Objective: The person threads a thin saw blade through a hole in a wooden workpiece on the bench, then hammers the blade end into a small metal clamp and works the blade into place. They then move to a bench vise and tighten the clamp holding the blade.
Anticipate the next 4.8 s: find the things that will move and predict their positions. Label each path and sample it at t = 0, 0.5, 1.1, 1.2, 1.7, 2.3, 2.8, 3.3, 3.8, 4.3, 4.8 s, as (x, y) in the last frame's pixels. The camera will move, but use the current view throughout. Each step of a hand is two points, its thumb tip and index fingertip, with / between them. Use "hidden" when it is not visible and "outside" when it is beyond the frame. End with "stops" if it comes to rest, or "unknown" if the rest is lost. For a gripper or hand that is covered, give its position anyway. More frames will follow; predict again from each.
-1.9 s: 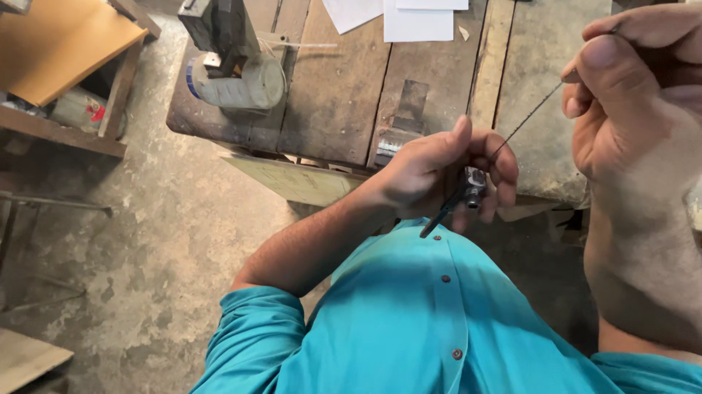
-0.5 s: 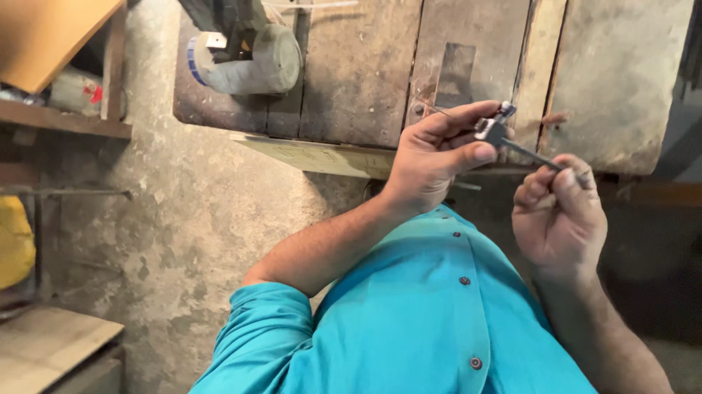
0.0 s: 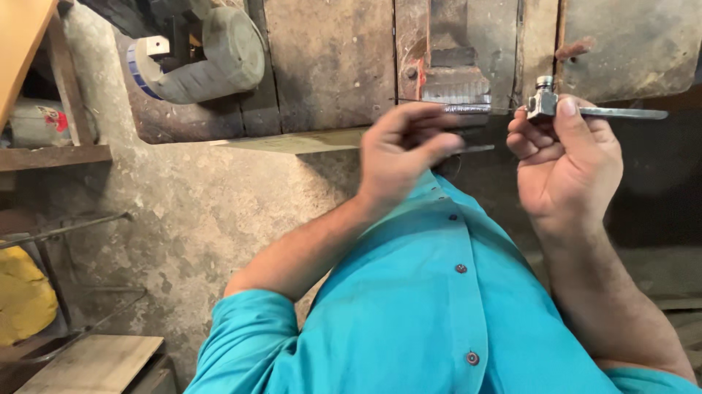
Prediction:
metal clamp with long flat handle: (570, 109) (547, 103) (545, 110) (545, 111) (546, 109) (545, 109) (543, 107) (541, 109) (540, 108) (545, 109) (535, 94)
left hand: (448, 144)/(440, 111) (419, 138)/(408, 110) (413, 128)/(410, 112) (417, 127)/(411, 113) (426, 123)/(411, 113) (409, 121)/(410, 118) (409, 125)/(411, 113) (408, 117)/(410, 116) (406, 120)/(409, 118) (412, 121)/(415, 115) (420, 103)/(423, 105)
right hand: (572, 104)/(554, 104) (538, 95)/(528, 97) (546, 104)/(536, 105) (544, 106)/(535, 105) (546, 106)/(538, 105) (546, 108)/(537, 105) (545, 105)/(537, 105) (542, 105)/(532, 106) (542, 105)/(531, 108) (547, 109)/(535, 109) (542, 95)/(520, 103)

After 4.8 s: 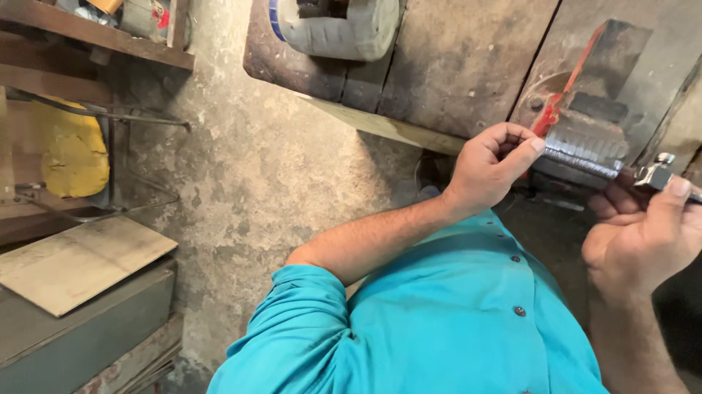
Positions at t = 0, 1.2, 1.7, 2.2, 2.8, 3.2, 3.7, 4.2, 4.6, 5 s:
thin saw blade: (574, 156) (569, 152) (555, 156) (556, 157) (552, 159) stops
left hand: (536, 145)/(537, 148) (527, 146)/(532, 139) (511, 151)/(516, 141) (516, 149)/(518, 144) (511, 148)/(512, 145) (510, 148)/(512, 146) (511, 149)/(513, 147) (510, 148)/(513, 148) (509, 150)/(511, 149) (492, 169)/(493, 148)
right hand: (678, 189)/(645, 187) (677, 173)/(665, 168) (670, 182)/(655, 176) (668, 186)/(653, 180) (663, 191)/(650, 184) stops

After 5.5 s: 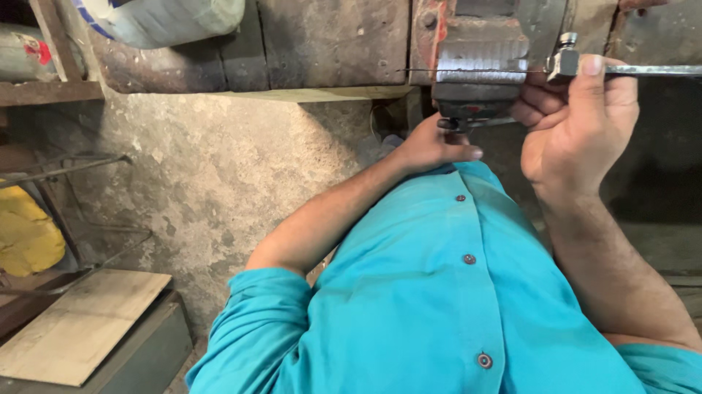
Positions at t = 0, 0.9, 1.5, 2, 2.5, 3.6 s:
bench vise handle: (485, 123) (485, 123) (438, 124) (438, 124) (438, 124) (433, 128)
left hand: (478, 155)/(476, 132) (514, 131)/(524, 126) (424, 109)/(419, 94) (438, 75)/(430, 82) (422, 96)/(421, 79) (449, 144)/(447, 124)

